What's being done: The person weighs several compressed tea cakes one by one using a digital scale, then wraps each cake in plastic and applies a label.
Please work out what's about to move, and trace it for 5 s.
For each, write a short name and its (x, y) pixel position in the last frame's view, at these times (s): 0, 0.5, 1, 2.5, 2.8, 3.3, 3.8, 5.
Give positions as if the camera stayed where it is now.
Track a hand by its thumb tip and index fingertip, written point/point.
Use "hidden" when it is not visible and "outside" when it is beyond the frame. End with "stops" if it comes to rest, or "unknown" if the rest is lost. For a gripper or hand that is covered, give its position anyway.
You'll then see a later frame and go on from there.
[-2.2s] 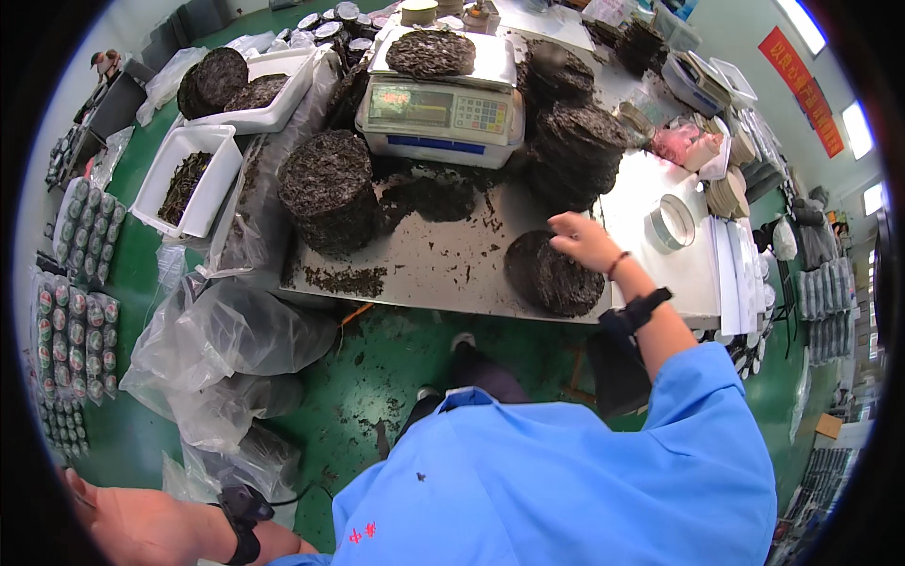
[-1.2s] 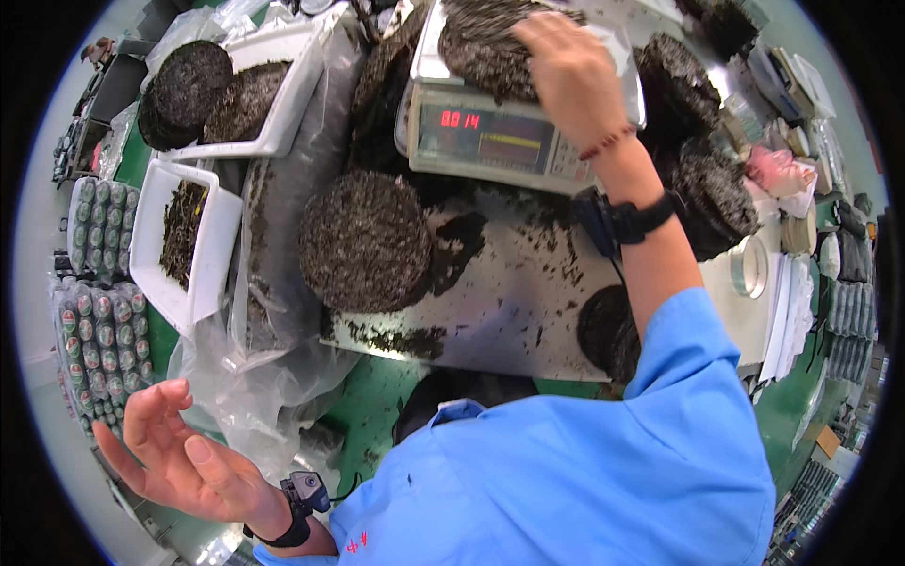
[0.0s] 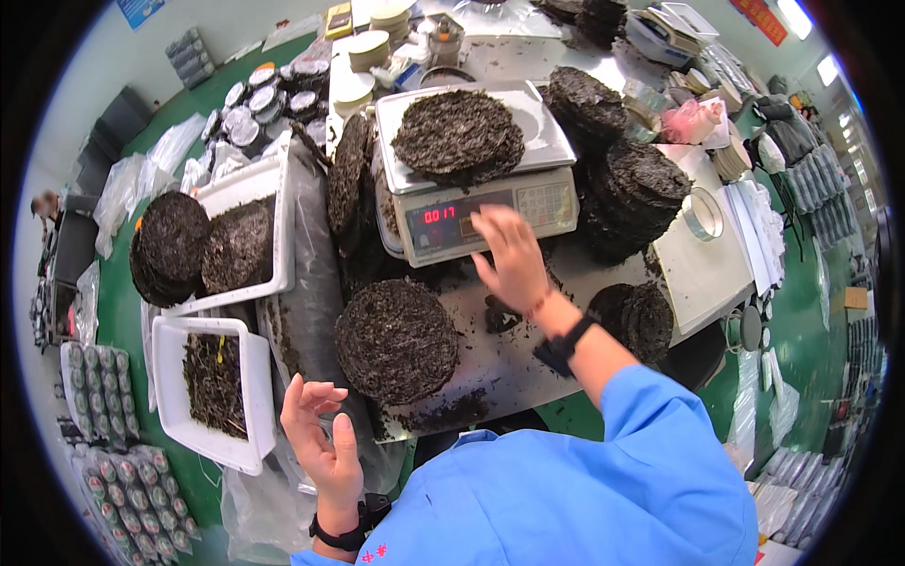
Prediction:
dark round tea cake: (457, 137) (601, 255) (641, 305) (649, 300) stops
dark round tea cake: (394, 340) (394, 340) (377, 336) (502, 254) (488, 66) (412, 140) (486, 137) (486, 137)
left hand: (346, 418)/(298, 375) (338, 366)/(322, 330) (360, 363)/(316, 339) (431, 385)/(405, 336) (413, 377)/(407, 342) (326, 375)/(291, 360) (376, 374)/(327, 357) (388, 403)/(337, 377)
right hand: (481, 260)/(479, 219) (596, 297)/(595, 271) (608, 339)/(628, 310) (541, 254)/(551, 226) (507, 147)/(497, 112) (467, 165)/(475, 146) (509, 294)/(511, 266) (417, 310)/(402, 301)

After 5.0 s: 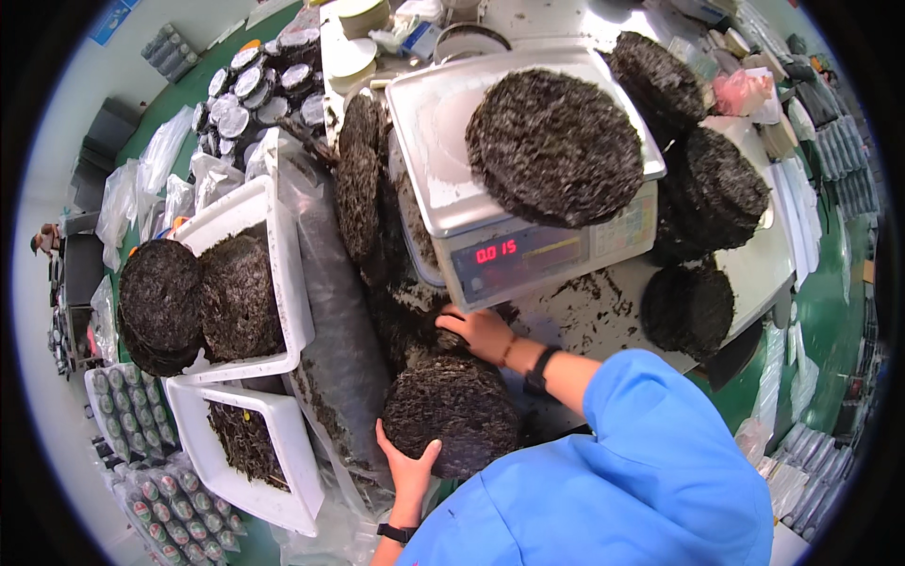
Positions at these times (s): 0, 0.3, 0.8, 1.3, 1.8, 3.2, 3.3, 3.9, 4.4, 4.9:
dark round tea cake: (554, 147) (554, 147) (554, 147) (545, 147) (689, 298) (714, 308) stops
dark round tea cake: (447, 417) (447, 417) (447, 417) (447, 417) (447, 417) (440, 356) (499, 301) (576, 266) (363, 316) (543, 77)
thin dark round tea sheet: hidden hidden hidden hidden hidden hidden hidden hidden (331, 370) (234, 292)
small dark tea fragment: (441, 337) (544, 363) hidden hidden hidden hidden hidden hidden hidden hidden
left hand: (439, 446)/(379, 420) (434, 427)/(376, 400) (426, 416)/(351, 384) (536, 168)/(473, 108) (667, 287)/(645, 215) (403, 424)/(374, 413) (432, 408)/(375, 401) (465, 437)/(466, 395) (309, 407)/(313, 372) (271, 307)/(237, 281)
right hand: (460, 336)/(442, 328) (550, 361)/(539, 345) (606, 193)/(614, 123) (623, 205)/(617, 194) (720, 336)/(722, 317) (530, 391)/(500, 376) (549, 366)/(547, 333) (633, 322)/(641, 273) (476, 411)/(443, 387) (593, 181)/(561, 121)

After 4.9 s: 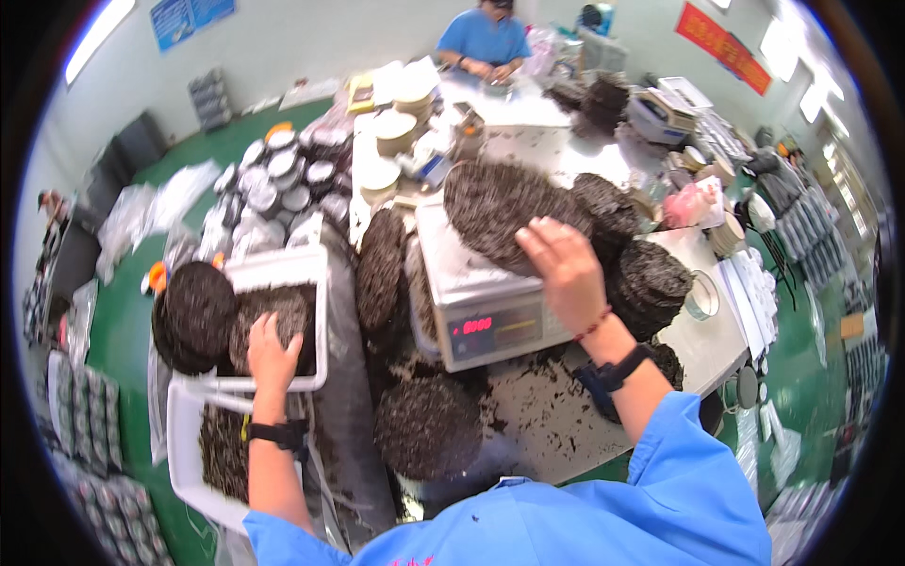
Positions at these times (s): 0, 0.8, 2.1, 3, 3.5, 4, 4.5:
dark round tea cake: (515, 215) (528, 235) stops
thin dark round tea sheet: (271, 325) (238, 276) (543, 438) (524, 412) (573, 395) (549, 393) (535, 401)
left hand: (300, 346)/(276, 318) (237, 329)/(228, 299) (532, 419)/(528, 406) (515, 419)/(515, 397) (521, 412)/(517, 390) (543, 399)/(551, 391) (527, 406)/(531, 397)
right hand: (535, 273)/(518, 240) (480, 382)/(469, 359) (542, 424)/(541, 410) (541, 422)/(538, 410) (586, 414)/(582, 388) (573, 405)/(583, 368) (552, 392)/(565, 371)

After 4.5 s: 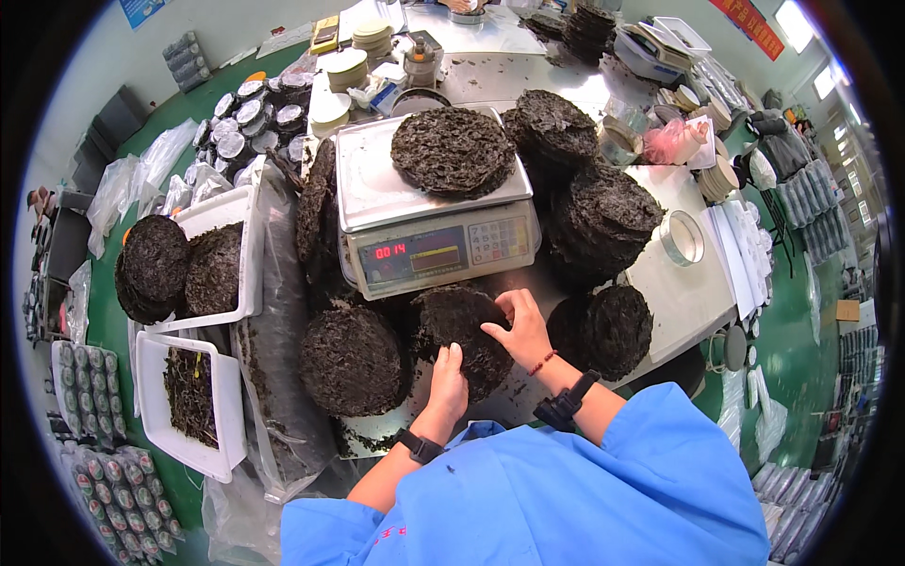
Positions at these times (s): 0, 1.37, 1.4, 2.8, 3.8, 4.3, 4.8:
dark round tea cake: (452, 151) (452, 151) (452, 151) (452, 151) (452, 151) (452, 151) (490, 282)
dark round tea cake: hidden hidden hidden (354, 359) (289, 333) (337, 345) (369, 152)
thin dark round tea sheet: (464, 337) (404, 310) (403, 309) hidden hidden hidden hidden
left hand: (454, 342)/(463, 332) (415, 336)/(413, 316) (414, 335)/(413, 316) (343, 409)/(325, 398) (301, 406)/(287, 379) (290, 380)/(282, 354) (366, 233)/(355, 185)
right hand: (482, 328)/(498, 305) (439, 340)/(421, 299) (439, 340)/(419, 298) (385, 414)/(358, 377) (457, 293)/(457, 256) (384, 290)/(378, 251) (516, 320)/(497, 297)

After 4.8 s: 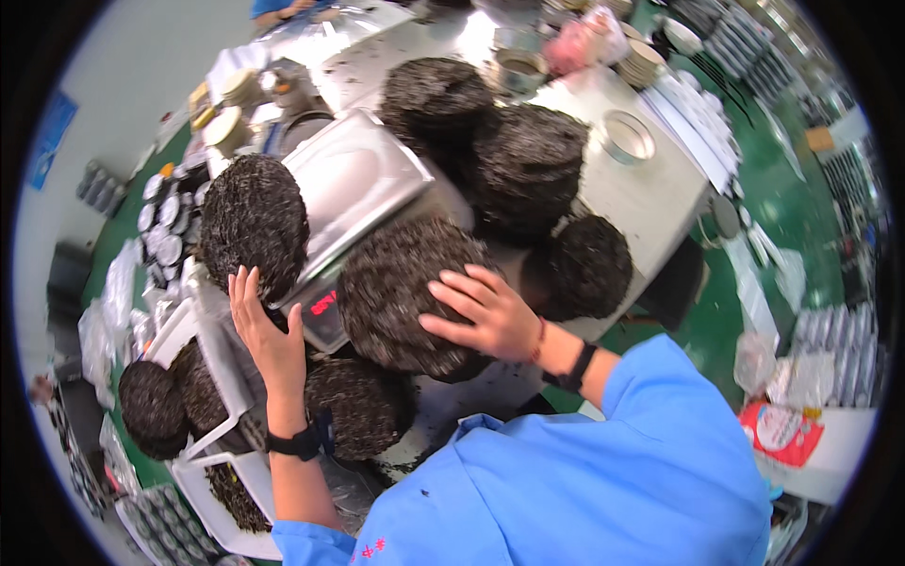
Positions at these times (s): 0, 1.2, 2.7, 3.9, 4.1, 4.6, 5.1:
dark round tea cake: (417, 297) (585, 261) (585, 261) (585, 261) (585, 261) hidden hidden
dark round tea cake: (254, 229) (277, 229) (277, 229) (277, 227) (331, 281) (594, 256) (584, 258)
dark round tea cake: (351, 408) (351, 408) (352, 398) (251, 430) (201, 336) (293, 229) (293, 229)
left hand: (284, 312)/(248, 279) outside (353, 456)/(348, 409) (263, 460)/(246, 450) (246, 374)/(209, 364) (424, 378)/(408, 338) (429, 434)/(413, 408)
right hand: (461, 321)/(429, 311) (454, 328)/(461, 294) (378, 466)/(348, 403) (314, 286)/(275, 240) (372, 311)/(341, 302) (598, 297)/(601, 259) (458, 328)/(436, 309)

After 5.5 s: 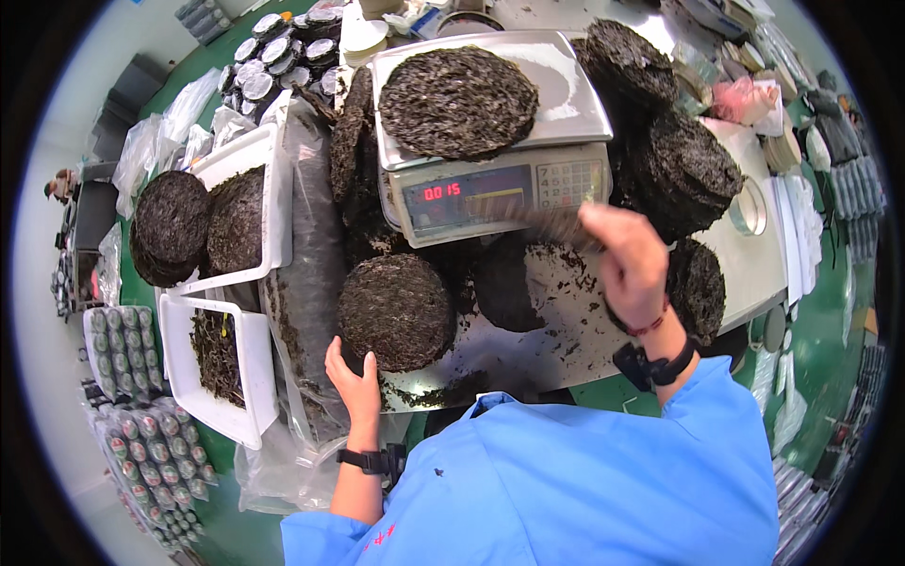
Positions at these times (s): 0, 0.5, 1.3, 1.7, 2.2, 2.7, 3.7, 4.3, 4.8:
dark round tea cake: (458, 103) (458, 103) (458, 103) (458, 103) (458, 103) (716, 240) (689, 289) stops
dark round tea cake: (394, 311) (392, 309) (378, 338) (335, 321) (311, 294) (435, 100) stops
torn dark tea sheet: (506, 289) (506, 289) (506, 289) (506, 289) (506, 289) (506, 289) (495, 283) (527, 279) (418, 302)
left hand: (373, 356)/(337, 338) (388, 332)/(345, 324) (350, 371)/(353, 357) (335, 362)/(325, 336) (286, 332)/(266, 308) (318, 185)/(318, 174) (381, 345)/(331, 329) (390, 336)/(341, 324) (383, 302)/(378, 285)
right hand: (606, 241)/(587, 214) (426, 354)/(408, 309) (562, 279)/(557, 247) (536, 274)/(529, 238) (393, 209)/(400, 135) (704, 317)/(720, 285) (491, 325)/(490, 290) (571, 260)/(562, 247) (452, 298)/(424, 265)

